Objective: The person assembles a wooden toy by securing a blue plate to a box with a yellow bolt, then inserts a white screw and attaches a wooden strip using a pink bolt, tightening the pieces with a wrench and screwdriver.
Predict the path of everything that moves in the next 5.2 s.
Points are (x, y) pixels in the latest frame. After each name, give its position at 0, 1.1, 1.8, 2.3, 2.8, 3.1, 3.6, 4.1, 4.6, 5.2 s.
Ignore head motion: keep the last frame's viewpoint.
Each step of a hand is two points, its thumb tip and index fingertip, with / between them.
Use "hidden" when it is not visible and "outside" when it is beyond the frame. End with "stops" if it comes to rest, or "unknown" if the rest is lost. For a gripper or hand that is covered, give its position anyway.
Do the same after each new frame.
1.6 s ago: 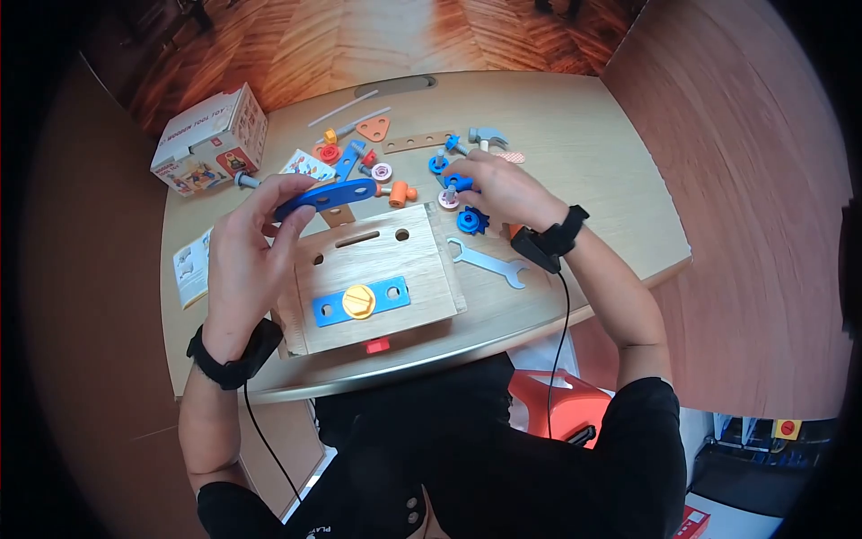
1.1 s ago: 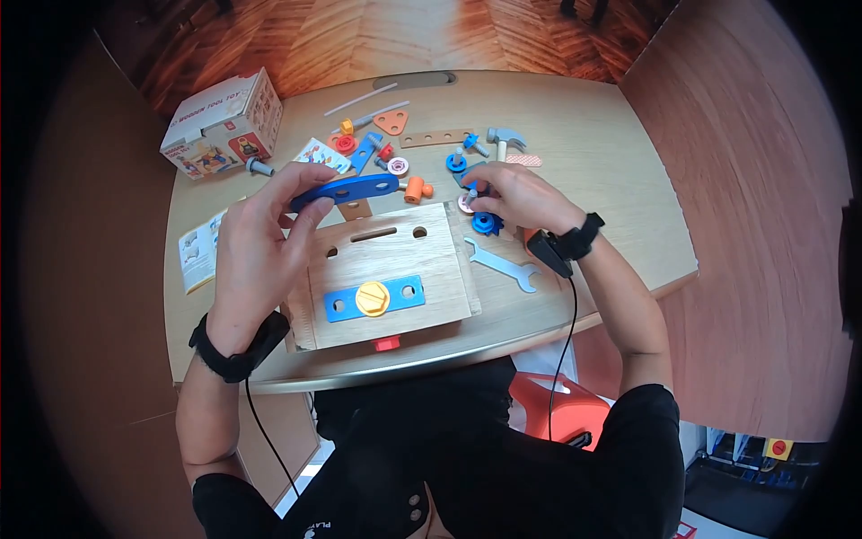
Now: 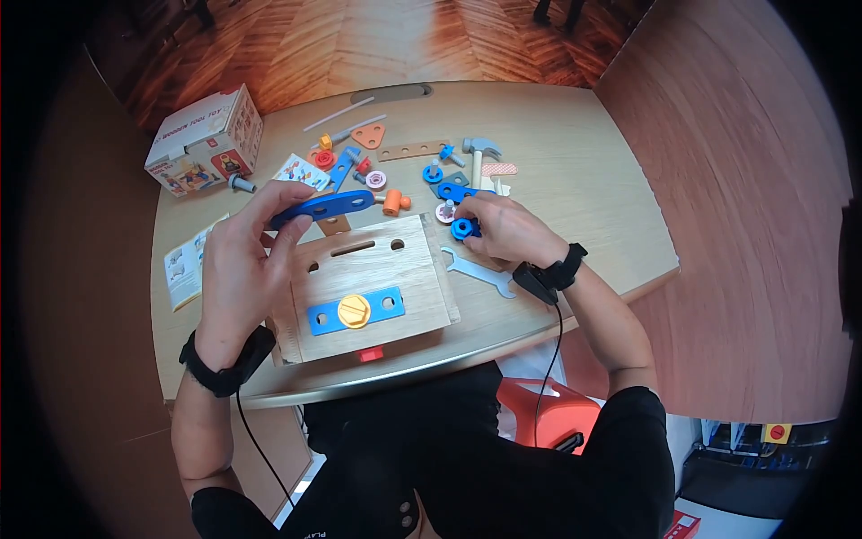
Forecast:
red-headed bolt: (362, 166) (362, 166) (362, 166) (362, 166) (367, 165) (378, 167) (370, 148) (393, 149) (398, 159) (309, 251)
blue round nut: (462, 229) (444, 236) stops
right hand: (469, 241)/(464, 218) (444, 162)/(436, 152) (451, 168)/(443, 155) (451, 171)/(444, 152) (371, 173)/(363, 170) (384, 172)/(379, 169) (379, 151)/(365, 131) (389, 153)/(384, 143) (399, 160)/(391, 151) (342, 270)/(324, 267)

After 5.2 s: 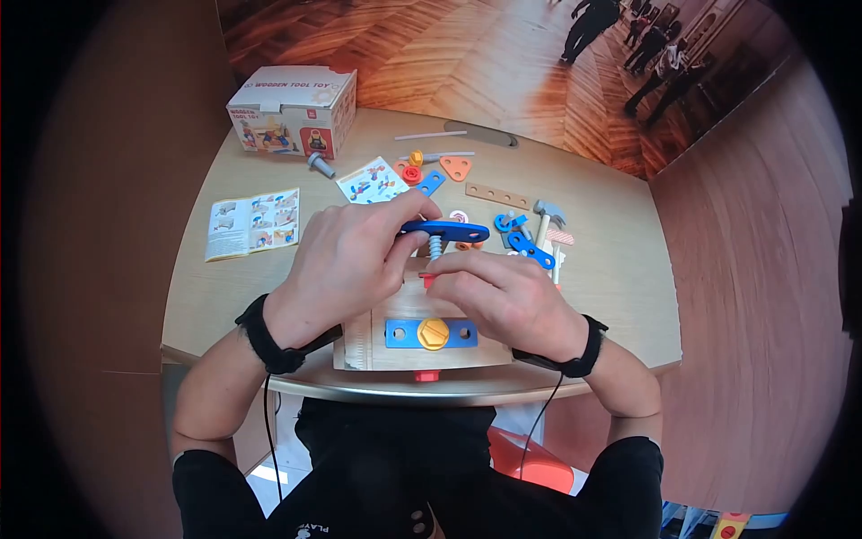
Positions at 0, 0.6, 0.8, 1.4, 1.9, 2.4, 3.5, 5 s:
red-headed bolt: (432, 267) (440, 252) (440, 240) (445, 238) (446, 235) (448, 232) stops
red nut: (411, 174) (411, 174) (411, 174) (411, 174) (411, 174) (410, 173) (446, 200) (447, 199)
left hand: (414, 238)/(426, 217) (416, 241)/(428, 220) (415, 244)/(428, 219) (437, 256)/(431, 218) (444, 254)/(432, 219) (442, 247)/(435, 209) (430, 251)/(424, 216) (449, 245)/(448, 208)
right hand: (453, 293)/(445, 286) (450, 259)/(466, 216) (447, 258)/(466, 210) (507, 190)/(503, 176) (433, 185)/(416, 171) (428, 192)/(419, 175) (437, 172)/(437, 215) (462, 146)/(427, 186)

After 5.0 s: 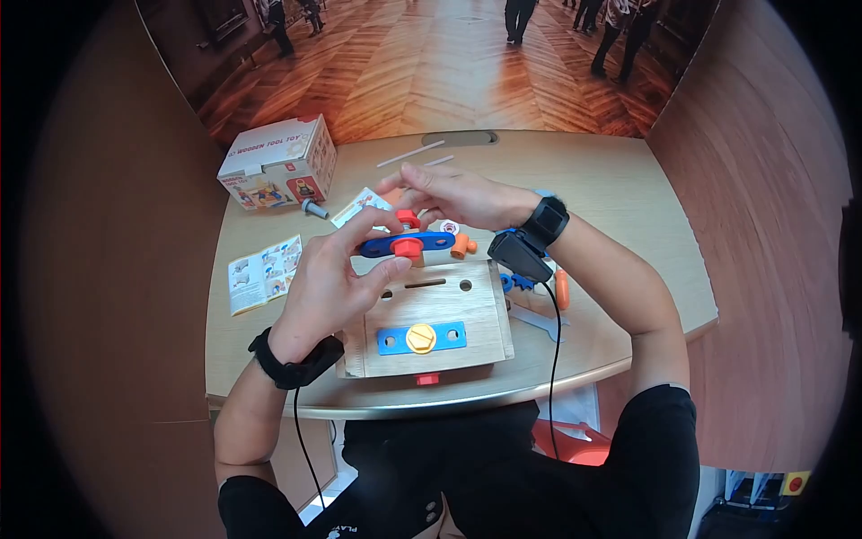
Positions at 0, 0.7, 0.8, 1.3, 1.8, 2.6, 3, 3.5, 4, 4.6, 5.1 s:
gray toy wrench: (536, 318) (536, 318) (536, 318) (536, 318) (536, 318) (536, 318) (529, 319) (563, 306) (352, 345) (385, 209) (399, 219)
left hand: (407, 262)/(399, 229) (406, 263)/(396, 210) (406, 262)/(395, 205) (410, 261)/(407, 208) (407, 265)/(415, 228) (331, 320)/(311, 260) (348, 397)/(340, 358) (369, 405)/(374, 376) (332, 341)/(357, 314) (370, 218)/(380, 202) (383, 229)/(398, 218)
right hand: (402, 167)/(390, 210) (400, 182)/(386, 210) (402, 179)/(386, 207) (402, 185)/(383, 211) (562, 250)/(562, 234) (560, 294)/(575, 289) (539, 335)/(549, 321) (563, 329)/(571, 322) (400, 391)/(408, 371) (439, 264)/(447, 225) (417, 264)/(442, 229)

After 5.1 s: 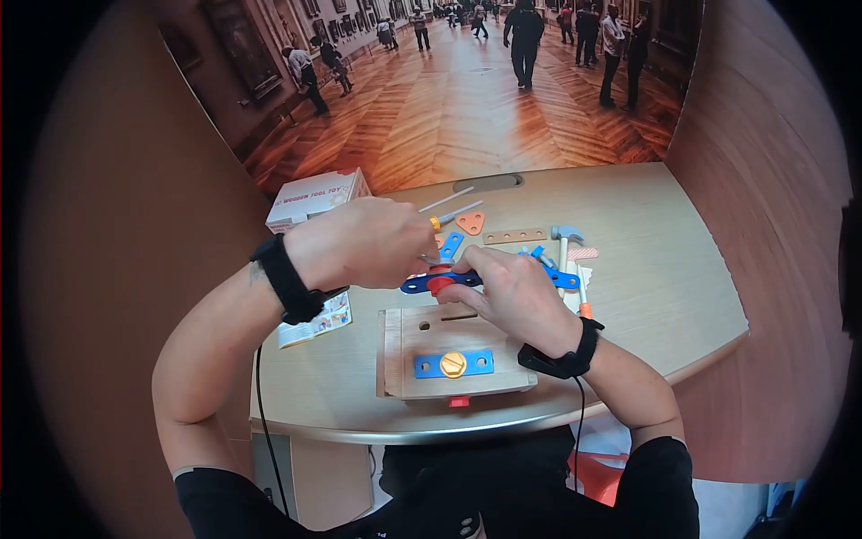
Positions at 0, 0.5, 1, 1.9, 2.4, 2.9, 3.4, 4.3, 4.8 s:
gray toy wrench: (428, 260) (424, 268) (423, 267) (418, 270) (411, 275) (416, 276) (419, 272) (419, 272) (412, 278)
left hand: (414, 269)/(428, 260) (390, 279)/(420, 265) (405, 277)/(407, 268) (408, 290)/(412, 269) (412, 296)/(411, 270) stops
right hand: (445, 297)/(465, 267) (445, 297)/(470, 278) (470, 294)/(459, 270) (481, 291)/(447, 272) (486, 293)/(445, 273) (485, 288)/(445, 273) stops

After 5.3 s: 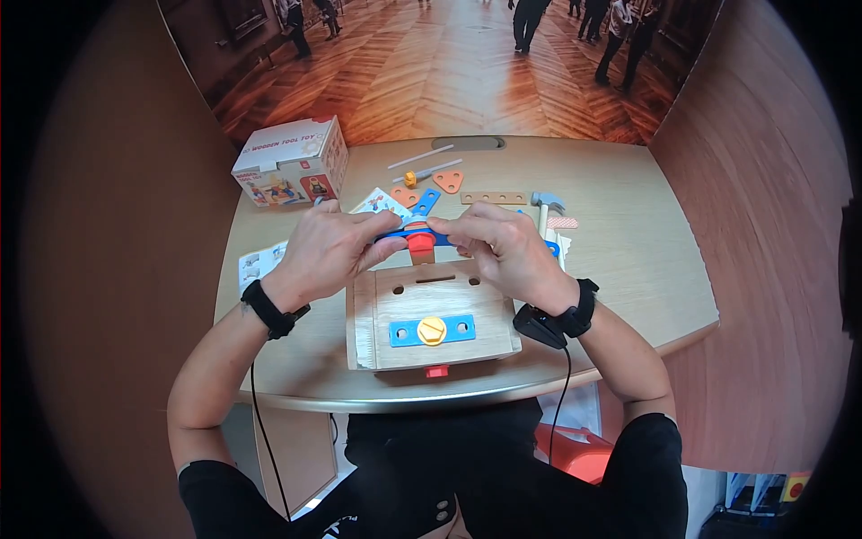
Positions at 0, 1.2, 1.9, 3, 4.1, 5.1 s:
gray toy wrench: (399, 230) (403, 232) (388, 206) (402, 225) (385, 233) (374, 262)
left hand: (402, 250)/(392, 229) (398, 251)/(398, 232) (382, 210)/(401, 206) (388, 231)/(375, 232) (386, 268)/(388, 228) (357, 275)/(365, 230)
right hand: (476, 243)/(428, 222) (473, 247)/(430, 225) (458, 248)/(444, 216) (446, 252)/(433, 236) (456, 251)/(419, 231) (459, 330)/(444, 257)

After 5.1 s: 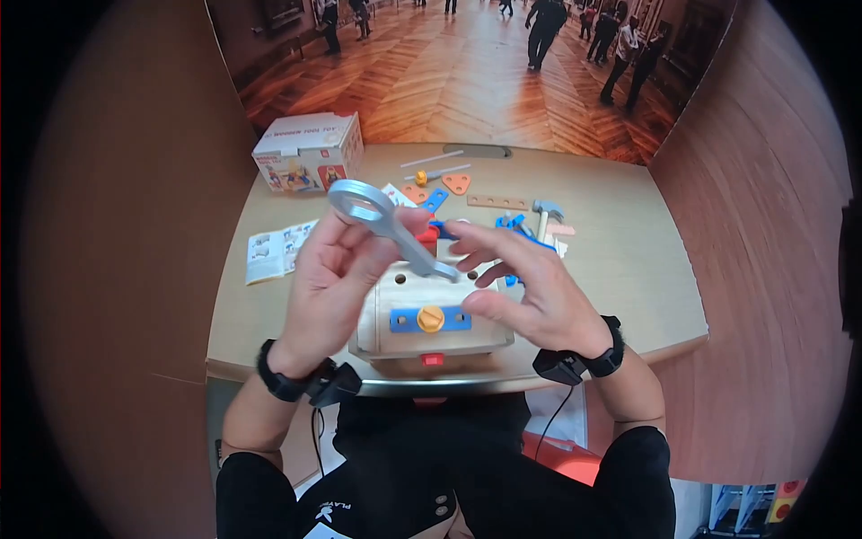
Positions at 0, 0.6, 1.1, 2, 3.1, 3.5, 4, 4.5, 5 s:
red-headed bolt: (427, 236) (427, 236) (427, 236) (442, 227) stops
gray toy wrench: (395, 232) (590, 281) (576, 276) stops
wooden toolbox: (431, 309) (431, 306) (436, 304) (447, 301) (439, 296) stops
left hand: (385, 233)/(394, 198) (372, 353)/(348, 310) (307, 301)/(348, 288) (369, 286)/(364, 264) (372, 280)/(367, 247) (335, 283)/(338, 256) (289, 295)/(305, 331) (319, 288)/(323, 284) (326, 269)/(328, 252)
right hand: (466, 294)/(457, 230) (595, 292)/(601, 282) (543, 286)/(529, 268) (541, 273)/(515, 259) (559, 232)/(558, 212) (569, 222)/(566, 208) (527, 209)/(527, 201) (473, 196)/(468, 186) (502, 217)/(490, 204)

